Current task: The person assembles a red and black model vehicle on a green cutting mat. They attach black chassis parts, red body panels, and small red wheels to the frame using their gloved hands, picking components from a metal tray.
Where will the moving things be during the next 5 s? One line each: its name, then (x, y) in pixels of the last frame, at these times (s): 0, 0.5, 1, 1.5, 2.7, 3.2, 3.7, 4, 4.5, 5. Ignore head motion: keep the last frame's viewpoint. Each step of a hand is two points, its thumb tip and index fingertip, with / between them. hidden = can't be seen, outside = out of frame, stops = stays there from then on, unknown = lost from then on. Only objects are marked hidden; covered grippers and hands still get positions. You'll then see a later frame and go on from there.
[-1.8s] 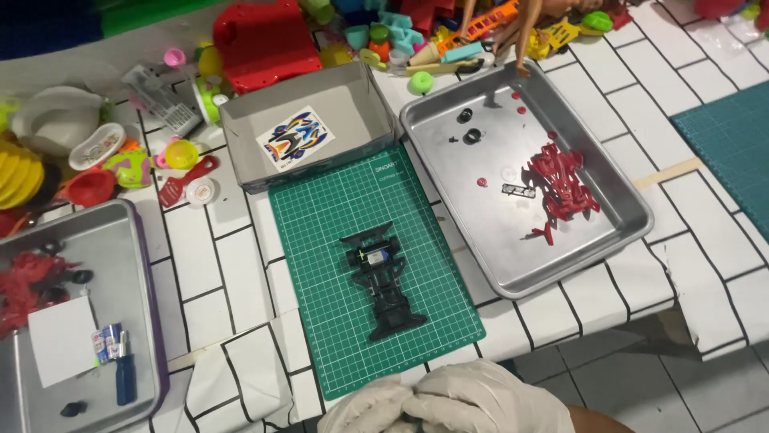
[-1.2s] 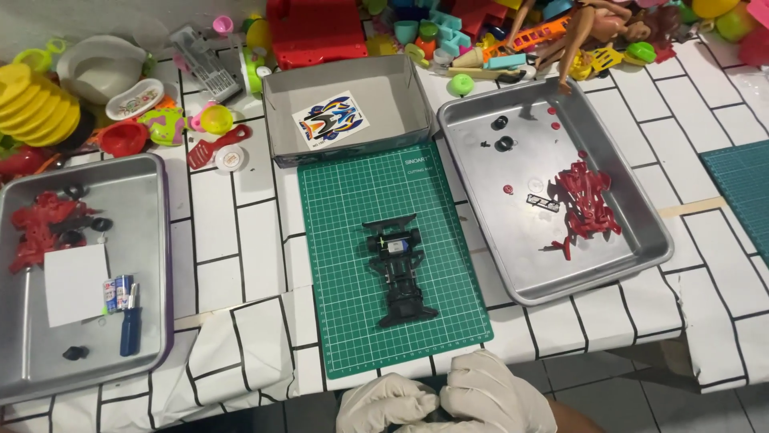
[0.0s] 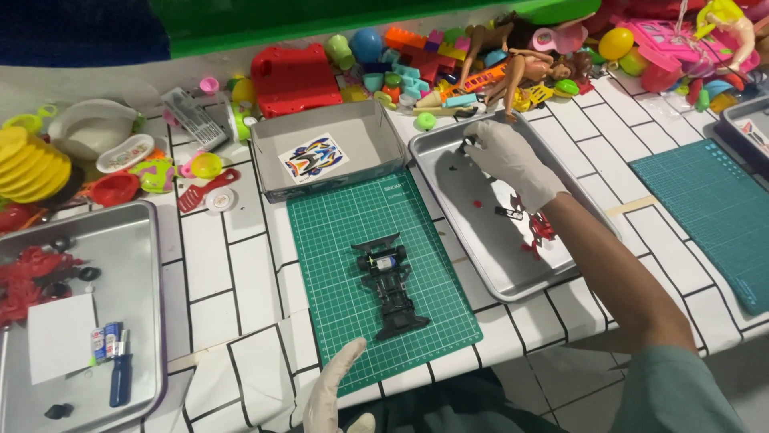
black toy wheel: (469, 143) (504, 122) (445, 313) (421, 340) (428, 360) (417, 356) (396, 351) (410, 366) (473, 302) (531, 242)
left hand: (373, 404)/(355, 343) (387, 405)/(369, 344) (435, 334)/(419, 301) (418, 354)/(407, 334) (429, 372)/(417, 354) (414, 367)/(403, 350) (396, 371)/(382, 347) (401, 381)/(380, 340) (372, 422)/(357, 356) (295, 405)/(300, 362)
right hand: (474, 149)/(465, 136) (500, 134)/(488, 112) (448, 323)/(442, 298) (420, 355)/(418, 331) (435, 377)/(428, 341) (422, 371)/(422, 331) (415, 361)/(410, 343) (418, 366)/(409, 342) (411, 371)/(413, 348) (513, 233)/(520, 231)

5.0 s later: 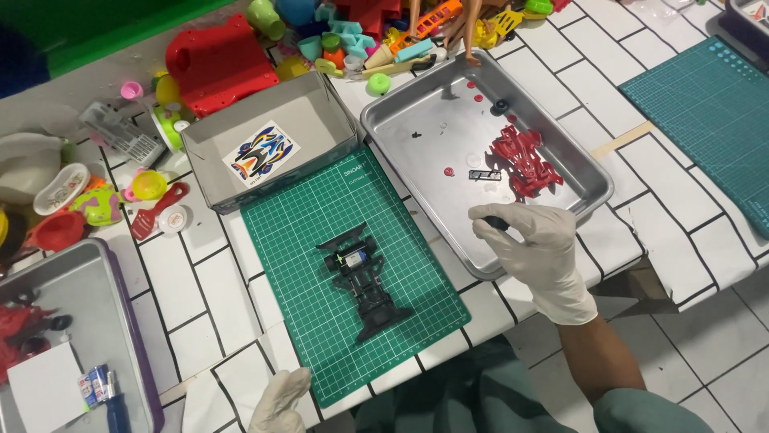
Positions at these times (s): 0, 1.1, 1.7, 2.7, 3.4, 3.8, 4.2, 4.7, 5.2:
black toy wheel: (496, 224) (498, 179) (487, 194) stops
flat black part with white lettering: (484, 176) (484, 176) (484, 176) (484, 176) (484, 176) (481, 170) (479, 155) (456, 168) (461, 166)
left hand: (285, 419)/(287, 372) (339, 362)/(299, 326) (345, 362)/(300, 325) (327, 363)/(297, 325) (328, 360)/(296, 326) (318, 348)/(289, 315) (339, 253)/(326, 213) (325, 261)/(324, 215) (336, 280)/(329, 225)
right hand: (476, 215)/(482, 213) (486, 191)/(488, 180) (488, 202)/(470, 191) (503, 127)/(482, 125) (524, 172)/(509, 152) (492, 166)/(490, 170) (493, 160)/(495, 169) (464, 176)/(460, 165) (508, 181)/(510, 155)

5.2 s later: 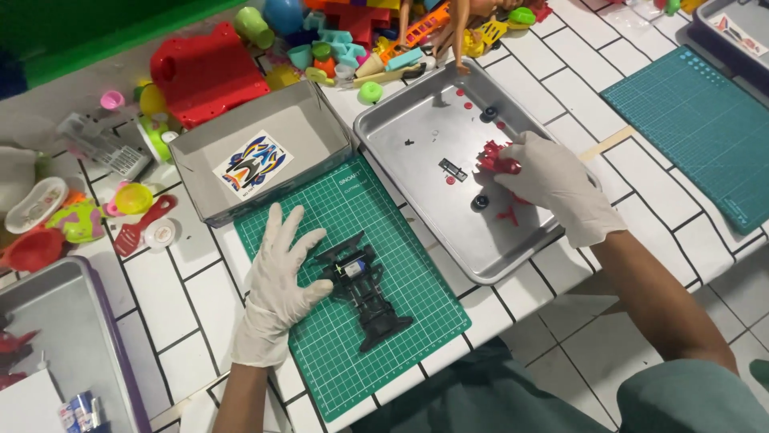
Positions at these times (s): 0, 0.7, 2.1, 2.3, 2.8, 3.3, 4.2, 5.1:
black model car chassis: (365, 291) (365, 291) (365, 291) (365, 293) (330, 259) (318, 254) (348, 278) (356, 264)
black toy wheel: (479, 203) (490, 174) hidden (474, 146) stops
flat black part with white lettering: (453, 170) (453, 170) (466, 154) (486, 172) (483, 201) (474, 199) (481, 181) (481, 181)
left hand: (334, 287)/(323, 231) (336, 281)/(323, 234) (338, 287)/(314, 225) (370, 292)/(364, 243) (369, 306)/(302, 238) (335, 285)/(280, 251) (320, 254)/(315, 260) (335, 248)/(329, 239)
right hand: (498, 183)/(499, 158) (483, 193)/(473, 174) (468, 170)/(468, 155) (480, 183)/(475, 176) (484, 208)/(479, 197) (491, 203)/(480, 201) (355, 266)/(353, 246) (327, 249)/(333, 241)

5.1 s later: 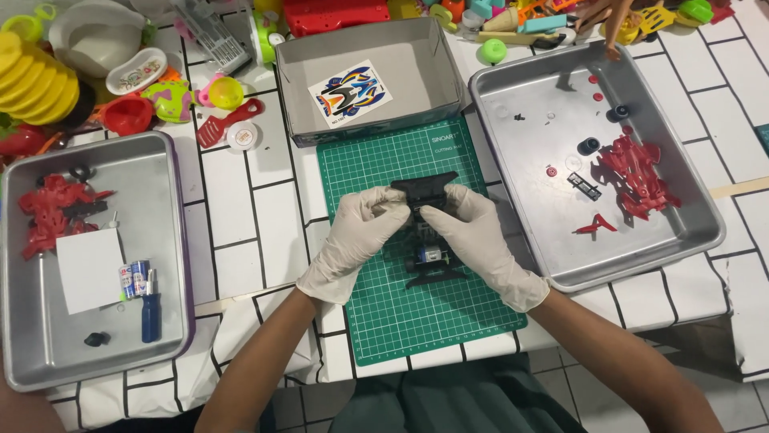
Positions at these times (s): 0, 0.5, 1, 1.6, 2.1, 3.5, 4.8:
black model car chassis: (428, 231) (427, 233) (419, 234) (417, 226) (413, 227) (417, 249) (415, 236)
left hand: (418, 208)/(413, 197) (415, 208)/(408, 196) (407, 208)/(401, 196) (404, 200)/(403, 187) (405, 204)/(398, 191) (408, 219)/(405, 208) (404, 209)/(398, 197)
right hand: (412, 207)/(419, 201) (407, 211)/(413, 200) (426, 214)/(428, 194) (522, 128)/(519, 114) (530, 110)/(524, 111) (443, 219)/(421, 194) (408, 222)/(412, 184)

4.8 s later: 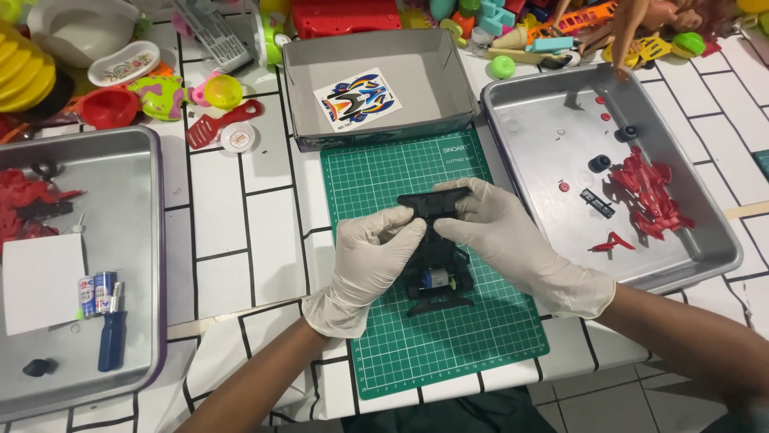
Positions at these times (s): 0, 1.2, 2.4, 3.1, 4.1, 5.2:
flat black part with white lettering: (597, 202) (601, 200) (430, 215) (432, 214) hidden hidden
left hand: (421, 222)/(416, 209) (407, 212)/(406, 203) (415, 213)/(412, 203) (412, 216)/(412, 205) (412, 218)/(408, 214) (412, 209)/(420, 217)
right hand: (430, 235)/(432, 195) (612, 215)/(608, 199) (451, 221)/(443, 204) (451, 218)/(443, 193) (444, 222)/(439, 190) (437, 211)/(438, 216)

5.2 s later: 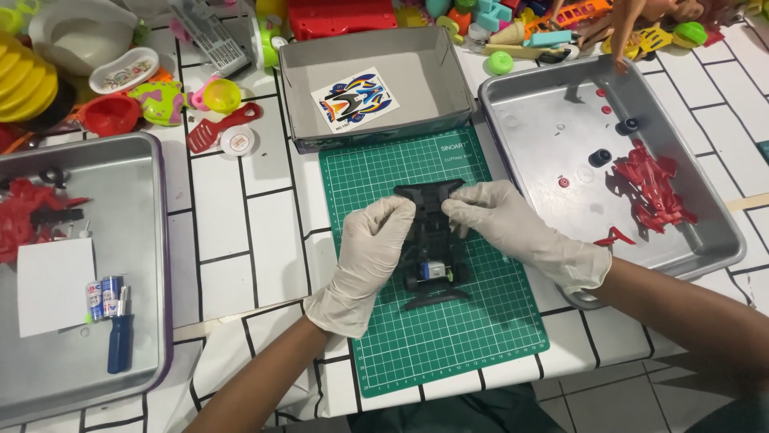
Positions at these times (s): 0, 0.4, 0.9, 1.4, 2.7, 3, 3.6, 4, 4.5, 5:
black model car chassis: (431, 245) (429, 235) (409, 249) (390, 243) (409, 261) (413, 263) (413, 263) (420, 260) (430, 270) (430, 270)
black toy wheel: (627, 126) (627, 126) (627, 126) (627, 126) (627, 126) (627, 126) (627, 126) (637, 138) (556, 183) (440, 249)
silver metal tray: (609, 177) (609, 177) (609, 177) (609, 177) (590, 184) (603, 186) (615, 189) (620, 178) stops
left hand: (411, 207)/(419, 214) (413, 214)/(409, 197) (392, 219)/(391, 203) (386, 221)/(377, 173) (400, 242)/(387, 212) (398, 242)/(384, 215) (400, 241)/(387, 215) (399, 246)/(399, 203) (469, 227)/(468, 222) (456, 248)/(457, 218)
right hand: (436, 208)/(438, 213) (437, 209)/(438, 208) (444, 232)/(439, 233) (563, 185)/(540, 187) (620, 114)/(630, 105) (643, 105)/(654, 98) (671, 132)/(646, 122) (638, 147)/(631, 131) (457, 236)/(458, 221) (453, 251)/(445, 246)

